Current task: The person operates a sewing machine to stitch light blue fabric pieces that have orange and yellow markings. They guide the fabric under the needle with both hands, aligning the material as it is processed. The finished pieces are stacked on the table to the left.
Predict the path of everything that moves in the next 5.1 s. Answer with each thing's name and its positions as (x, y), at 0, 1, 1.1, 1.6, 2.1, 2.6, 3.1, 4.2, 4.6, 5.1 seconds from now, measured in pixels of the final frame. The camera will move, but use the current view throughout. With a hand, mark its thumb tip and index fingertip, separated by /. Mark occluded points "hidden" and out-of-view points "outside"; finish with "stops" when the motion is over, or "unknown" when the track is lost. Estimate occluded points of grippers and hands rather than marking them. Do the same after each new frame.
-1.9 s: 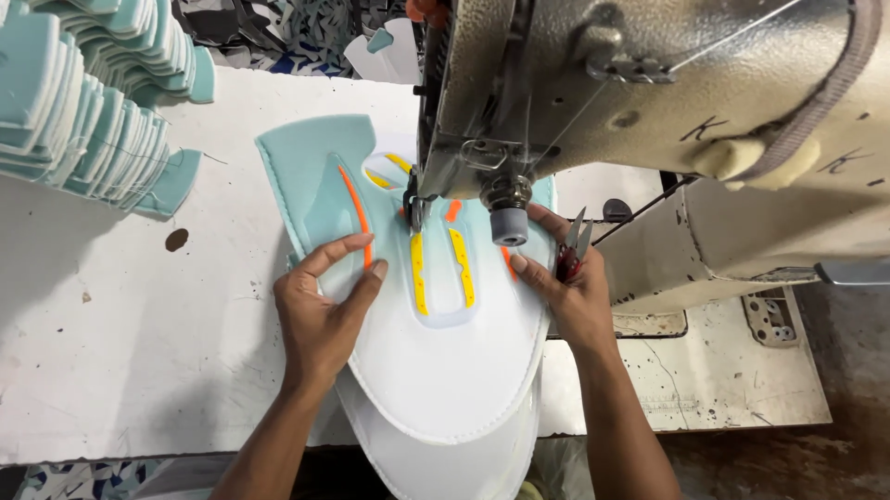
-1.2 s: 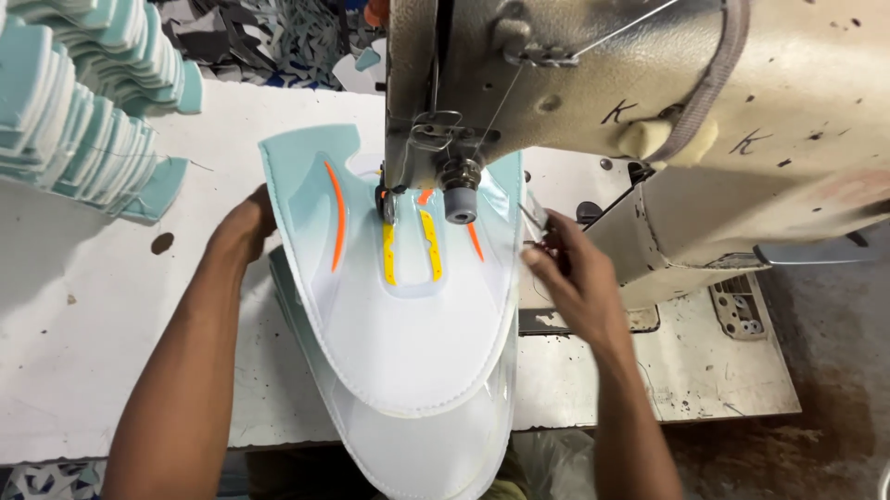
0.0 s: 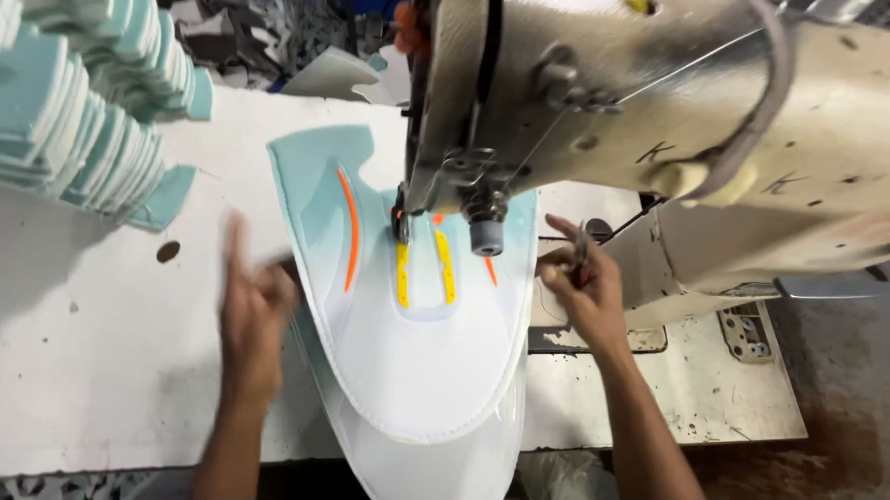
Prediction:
red-handled thread snips: (580, 260) (535, 244) (533, 245) (521, 308) (490, 361) (568, 253) (557, 283) (556, 268) (541, 381) (567, 415)
light blue and white shoe upper: (424, 274) (421, 244) (423, 239) (437, 242) (462, 253) (468, 258) (438, 281) (424, 234) stops
light blue and white shoe upper: (431, 465) (431, 465) (431, 465) (431, 465) (431, 465) (431, 465) (431, 465) (431, 465) (434, 386) (460, 492)
left hand: (291, 285)/(259, 254) (389, 288)/(368, 237) (390, 282)/(369, 231) (380, 254)/(386, 205) (424, 346)/(374, 291) (397, 289)/(383, 241) (352, 276)/(306, 212) (327, 266)/(306, 221) (371, 410)/(305, 363) outside/(305, 468)
right hand: (538, 268)/(548, 229) (491, 255)/(493, 226) (493, 255)/(496, 226) (481, 313)/(484, 272) (462, 347)/(479, 293) (541, 238)/(541, 223) (520, 292)/(527, 282) (523, 266)/(522, 245) (503, 384)/(528, 345) (518, 418)/(540, 364)

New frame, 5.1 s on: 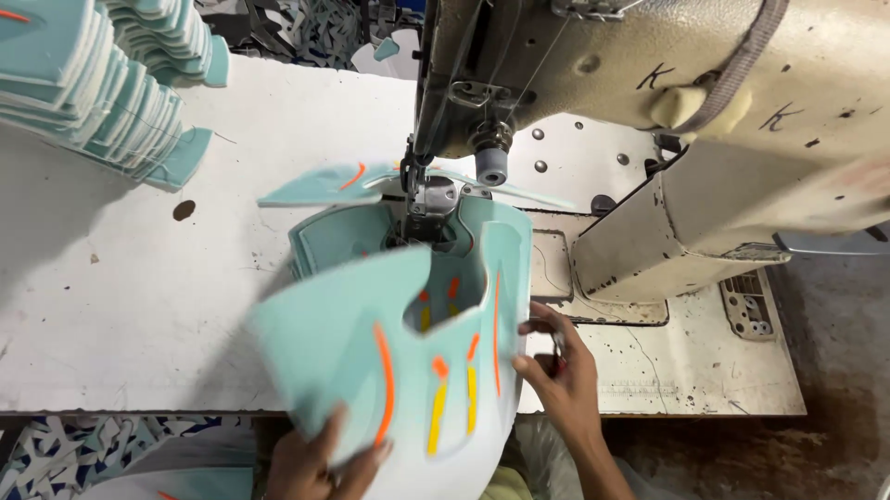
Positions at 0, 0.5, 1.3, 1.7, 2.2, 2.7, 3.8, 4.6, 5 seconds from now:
red-handled thread snips: (555, 354) (575, 253) (555, 278) (560, 237) (557, 230) (546, 223) hidden (580, 232) (551, 219)
light blue and white shoe upper: (417, 174) (417, 174) (417, 174) (417, 174) (417, 174) hidden (400, 22) (387, 32) hidden
light blue and white shoe upper: (448, 403) (423, 247) (420, 255) (433, 238) (428, 224) (426, 212) (441, 202) (441, 202) (438, 216)
left hand: (372, 439)/(303, 380) (361, 205)/(354, 182) (362, 233)/(357, 201) (373, 231)/(362, 202) (368, 209)/(355, 178) (289, 181)/(290, 184) (322, 48)/(337, 26) (287, 251)/(268, 179) (410, 276)/(393, 229)
right hand: (507, 355)/(531, 309) (526, 239)/(540, 256) (516, 273)/(528, 248) (521, 237)/(525, 215) (519, 222)/(522, 203) (513, 218)/(516, 202) (498, 142)/(500, 153) (548, 236)/(561, 189) (512, 227)/(510, 204)

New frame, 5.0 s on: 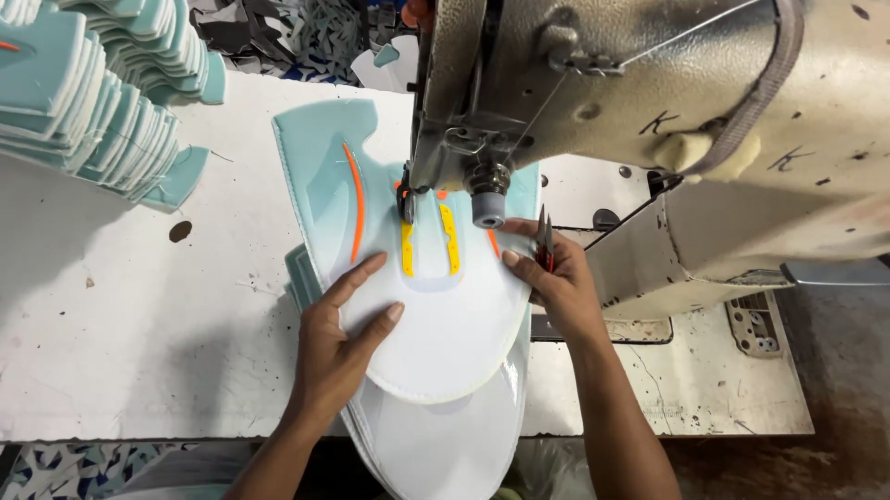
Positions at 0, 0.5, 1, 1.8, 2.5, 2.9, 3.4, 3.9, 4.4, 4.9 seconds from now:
red-handled thread snips: (545, 246) (540, 218) (536, 237) (494, 398) (558, 229) (559, 278) (550, 253) (567, 236) (534, 364) (556, 373)
light blue and white shoe upper: (428, 246) (429, 213) (429, 201) (456, 221) (443, 247) (429, 249) (424, 219) (426, 175) stops
left hand: (400, 308)/(384, 258) (402, 267)/(381, 221) (388, 235)/(378, 189) (409, 273)/(381, 226) (376, 218)/(390, 177) (349, 287)/(326, 229) (346, 245)/(327, 200) (294, 221)/(285, 193) (377, 391)/(331, 346) (373, 391)/(314, 342)
right hand: (505, 255)/(503, 229) (502, 225)/(501, 202) (499, 243)/(500, 218) (467, 388)/(448, 375) (520, 249)/(527, 242) (514, 281)/(513, 266) (510, 254)/(509, 239) (539, 233)/(530, 238) (498, 368)/(532, 331) (509, 369)/(540, 341)

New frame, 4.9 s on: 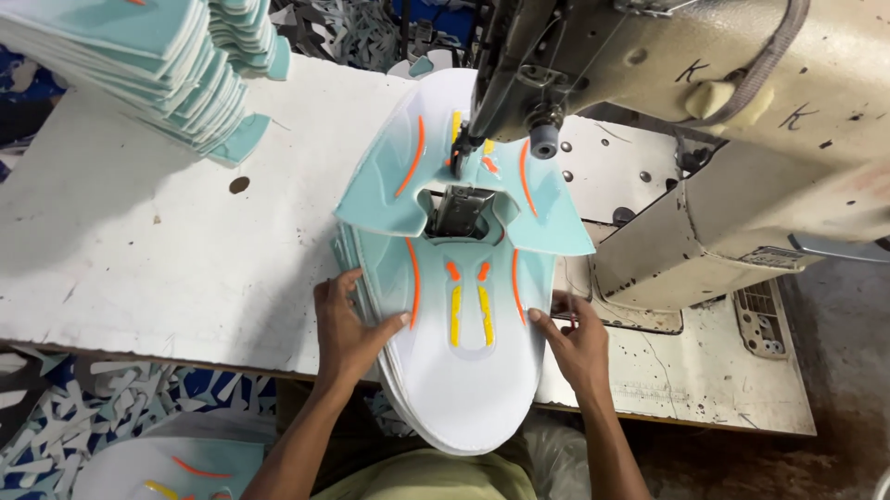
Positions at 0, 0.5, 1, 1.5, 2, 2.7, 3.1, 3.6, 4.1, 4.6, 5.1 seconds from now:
red-handled thread snips: (572, 319) (588, 364) (582, 273) (580, 243) (582, 201) (575, 189) (589, 188) (606, 186) (621, 184) (585, 201) (586, 180)
light blue and white shoe upper: (471, 139) (471, 139) (471, 139) (471, 139) (471, 139) (442, 111) (462, 33) (466, 12) (423, 50) hidden hidden
light blue and white shoe upper: (470, 317) (492, 391) (467, 256) (465, 233) (469, 201) (465, 180) (471, 189) (471, 189) (471, 189) (478, 192) (482, 174)
left hand: (403, 318)/(355, 267) (405, 422)/(409, 375) (419, 204)/(414, 176) (416, 184)/(409, 157) (419, 155)/(410, 129) (367, 103)/(372, 104) (372, 45)/(403, 54) (402, 31)/(428, 27) (340, 95)/(305, 67) (447, 232)/(434, 192) (453, 213)/(439, 170)
right hand: (529, 311)/(557, 293) (550, 359)/(570, 323) (533, 264)/(563, 228) (534, 237)/(552, 208) (535, 195)/(554, 170) (555, 197)/(569, 169) (533, 126)/(546, 125) (493, 134)/(488, 122) (582, 178)/(597, 163) (546, 204)/(546, 182) (547, 182)/(546, 162)

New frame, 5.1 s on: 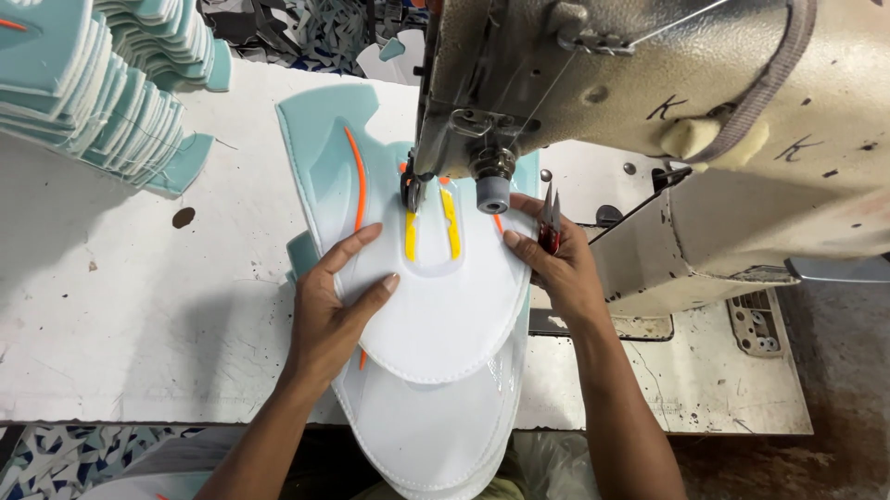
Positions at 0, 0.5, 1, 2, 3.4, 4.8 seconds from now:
red-handled thread snips: (551, 225) (543, 198) (547, 207) (466, 355) (561, 283) (575, 315)
light blue and white shoe upper: (431, 226) (430, 198) (433, 186) (459, 209) (426, 240) (429, 160)
left hand: (397, 281)/(379, 228) (398, 245)/(380, 195) (395, 224)/(385, 171) (421, 269)/(389, 220) (345, 285)/(314, 225) (314, 330)/(275, 297)
right hand: (505, 233)/(506, 202) (505, 205)/(508, 179) (502, 214)/(502, 200) (446, 344)/(436, 312) (517, 283)/(517, 271) (546, 302)/(551, 283)

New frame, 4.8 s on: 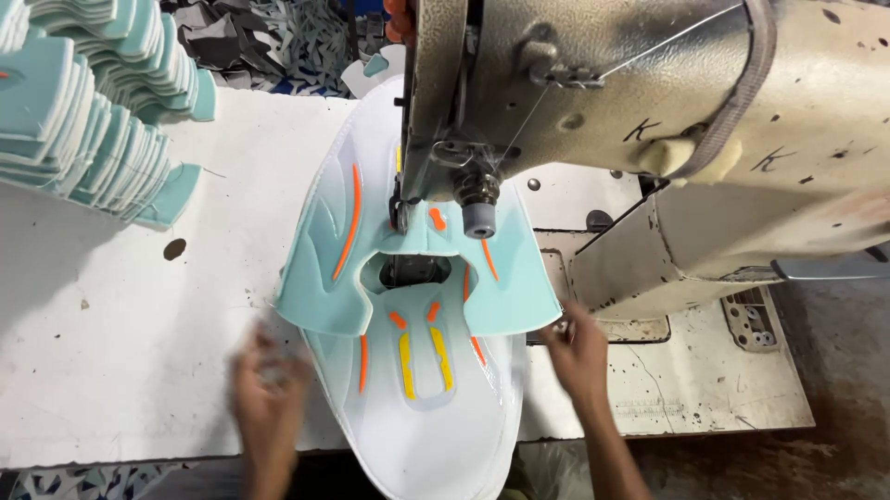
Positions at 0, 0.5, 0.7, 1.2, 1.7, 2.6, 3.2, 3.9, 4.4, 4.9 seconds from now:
red-handled thread snips: (567, 328) (548, 376) (562, 401) (571, 374) (544, 341) (539, 280) (548, 261) hidden hidden (559, 282)
light blue and white shoe upper: (420, 181) (420, 181) (420, 181) (420, 181) (420, 181) (420, 181) (405, 133) (389, 86) (397, 82) hidden
light blue and white shoe upper: (424, 362) (427, 383) (438, 437) (438, 377) (418, 330) (422, 265) (423, 258) (423, 258) (423, 258) (420, 273)
left hand: (308, 352)/(270, 320) (369, 402)/(316, 363) (362, 464)/(273, 393) (351, 386)/(352, 365) (359, 312)/(344, 269) (361, 257)/(346, 219) (300, 217)/(308, 217) (320, 102)/(320, 82) (336, 108)/(316, 85) (366, 337)/(348, 266)
right hand: (538, 317)/(542, 297) (503, 376)/(533, 337) (521, 393)/(535, 363) (534, 378)/(553, 353) (498, 339)/(507, 348) (495, 279)/(491, 280) (529, 270)/(531, 255) (437, 193)/(435, 182) (438, 207)/(430, 180) (524, 289)/(518, 247)

